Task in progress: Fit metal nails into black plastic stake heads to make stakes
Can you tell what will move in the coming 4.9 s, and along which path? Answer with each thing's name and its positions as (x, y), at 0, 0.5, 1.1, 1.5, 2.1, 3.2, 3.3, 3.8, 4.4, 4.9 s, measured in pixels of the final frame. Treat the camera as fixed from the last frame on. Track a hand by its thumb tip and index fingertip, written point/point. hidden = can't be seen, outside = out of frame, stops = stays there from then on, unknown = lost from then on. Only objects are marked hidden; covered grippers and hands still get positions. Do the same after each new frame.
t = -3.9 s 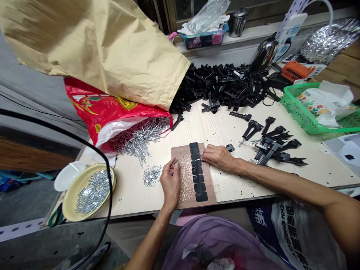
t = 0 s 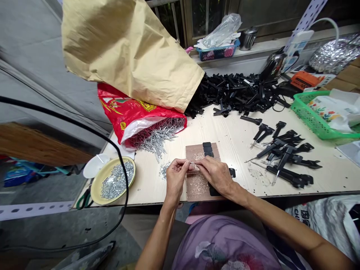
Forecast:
black plastic stake with nail: (213, 167) (214, 168) (223, 161) (232, 142) (234, 160) hidden hidden hidden hidden hidden
bunch of black plastic stake heads: hidden hidden hidden hidden hidden (221, 107) (221, 108) (220, 119) (198, 122) (202, 120)
left hand: (190, 163)/(189, 162) (193, 163)/(192, 162) (199, 158)/(199, 156) (198, 159)/(197, 154) (198, 158)/(197, 155) (195, 158)/(194, 155) (195, 158)/(194, 155) (213, 134)/(217, 122) (204, 119)/(205, 125) (206, 119)/(207, 121)
right hand: (199, 167)/(196, 164) (202, 166)/(200, 165) (209, 160)/(206, 159) (217, 148)/(216, 149) (221, 163)/(220, 168) (240, 117)/(239, 119) (229, 113)/(227, 113) (223, 121)/(221, 123) (218, 103)/(219, 102) (211, 128)/(207, 125)

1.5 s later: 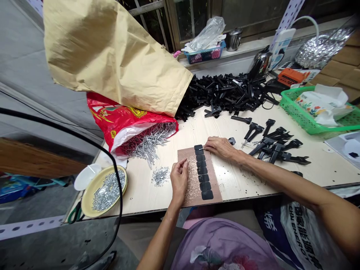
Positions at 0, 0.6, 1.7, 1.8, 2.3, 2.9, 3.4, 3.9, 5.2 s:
black plastic stake with nail: (222, 144) (224, 162) hidden hidden hidden hidden hidden hidden hidden
bunch of black plastic stake heads: hidden hidden (209, 110) (210, 110) (209, 121) (187, 126) (190, 124) (198, 123) (150, 163)
left hand: (188, 164)/(187, 159) (188, 163)/(187, 160) (185, 163)/(185, 160) (185, 163)/(184, 160) (203, 138)/(205, 125) (193, 123)/(195, 128) (195, 123)/(197, 124) (205, 128)/(203, 125) (166, 159)/(167, 159)
right hand: (207, 151)/(207, 152) (211, 166)/(211, 171) (228, 119)/(228, 120) (218, 115)/(217, 114) (213, 123)/(211, 124) (207, 105)/(209, 104) (200, 131)/(196, 129) (201, 119)/(199, 118) (175, 157)/(172, 157)

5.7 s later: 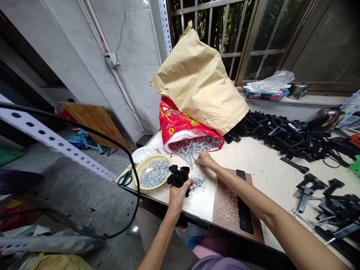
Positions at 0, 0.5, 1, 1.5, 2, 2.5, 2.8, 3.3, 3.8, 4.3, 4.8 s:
bunch of black plastic stake heads: (179, 177) (188, 171) (185, 171) (184, 172) (187, 172) (185, 172) (178, 166) (194, 166) (192, 166) (187, 164) (186, 165)
silver metal nail: (196, 160) (203, 155) hidden hidden hidden hidden hidden hidden hidden hidden hidden
silver metal nail: hidden hidden (201, 159) (203, 149) (192, 157) hidden hidden hidden hidden hidden hidden
silver metal nail: hidden hidden hidden hidden hidden hidden (200, 156) (205, 140) (192, 149) hidden hidden
left hand: (191, 180)/(191, 179) (198, 176)/(196, 174) (197, 175)/(195, 176) (197, 179)/(196, 178) (200, 181)/(197, 174) (197, 179)/(193, 176) (189, 170)/(189, 167) (202, 174)/(199, 173) (201, 173)/(199, 170) (196, 172)/(194, 170) (193, 169)/(188, 166)
right hand: (198, 161)/(199, 164) (205, 154)/(206, 141) (203, 159)/(203, 161) (204, 150)/(202, 138) (194, 162)/(193, 151) (199, 159)/(200, 162) (206, 162)/(201, 160) (198, 149)/(199, 150) (192, 149)/(191, 150) (192, 140)/(187, 143) (199, 151)/(201, 153)

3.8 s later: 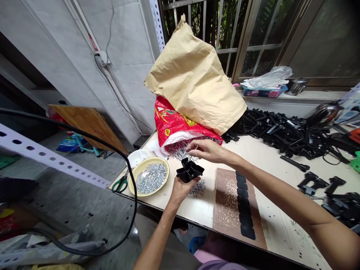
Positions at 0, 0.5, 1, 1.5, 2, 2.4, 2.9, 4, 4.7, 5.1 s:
bunch of black plastic stake heads: (190, 170) (184, 169) (183, 170) (178, 162) (182, 160) (189, 161) (190, 165) (190, 159) (198, 159) (204, 147)
silver metal nail: hidden hidden hidden (201, 149) (194, 155) (196, 152) hidden hidden hidden hidden
silver metal nail: hidden hidden hidden hidden hidden hidden hidden (212, 133) (197, 147) hidden
left hand: (200, 178)/(197, 174) (194, 176)/(191, 174) (190, 173)/(186, 170) (189, 167)/(187, 167) (191, 166)/(186, 164) (201, 169)/(198, 165) (202, 171)/(198, 166) (200, 165)/(196, 161) (207, 166)/(202, 160) (209, 147)/(207, 147)
right hand: (188, 154)/(187, 154) (188, 143)/(183, 146) (197, 152)/(199, 154) (204, 150)/(204, 152) (202, 158)/(200, 159) (197, 155)/(197, 154) (208, 145)/(207, 145) (211, 142)/(211, 123) (198, 148)/(194, 142) (212, 145)/(204, 141)

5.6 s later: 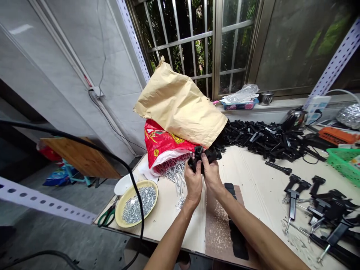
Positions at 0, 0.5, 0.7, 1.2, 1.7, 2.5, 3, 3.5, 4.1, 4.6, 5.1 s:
bunch of black plastic stake heads: (202, 158) (197, 160) (199, 158) (213, 165) (221, 169) stops
black plastic stake with nail: hidden hidden hidden hidden hidden (228, 199) (214, 210) (223, 209) (228, 210) (225, 211) (231, 212)
left hand: (197, 160)/(194, 157) (199, 159)/(200, 161) (199, 159)/(198, 157) (215, 162)/(213, 164) (223, 163)/(224, 156) (178, 207)/(179, 205) (185, 204)/(186, 204) (195, 202)/(195, 201) (200, 202)/(201, 200) (201, 201)/(201, 199) (206, 201)/(207, 200)
right hand: (201, 157)/(201, 150) (199, 161)/(197, 155) (201, 161)/(200, 152) (213, 159)/(211, 161) (231, 167)/(230, 166) (215, 194)/(214, 190) (202, 208)/(198, 205) (205, 205)/(203, 203) (210, 205)/(209, 206) (210, 206)/(208, 206) (215, 205)/(214, 206)

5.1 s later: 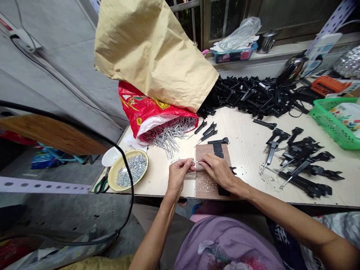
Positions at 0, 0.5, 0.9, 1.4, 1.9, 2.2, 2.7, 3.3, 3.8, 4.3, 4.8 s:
black plastic stake with nail: (216, 167) (245, 144) (245, 149) (247, 156) (246, 160) (247, 160) hidden hidden hidden hidden hidden
black plastic stake with nail: (218, 142) (218, 142) (218, 142) (218, 142) (218, 142) (218, 142) (217, 141) (217, 135) (220, 141) (212, 152) (221, 153)
left hand: (193, 161)/(194, 160) (209, 160)/(206, 154) (207, 160)/(206, 155) (208, 159)/(206, 155) (208, 160)/(207, 155) (208, 160)/(207, 155) (201, 161)/(201, 157) (175, 159)/(177, 157) (173, 159)/(176, 160) (187, 149)/(186, 150) (196, 150)/(194, 149)
right hand: (201, 163)/(200, 164) (228, 143)/(226, 145) (230, 155)/(227, 159) (232, 160)/(231, 163) (233, 168)/(232, 172) (231, 165)/(231, 170) (224, 137)/(225, 139) (208, 135)/(207, 136) (211, 141)/(205, 138) (199, 152)/(192, 150) (206, 152)/(202, 150)

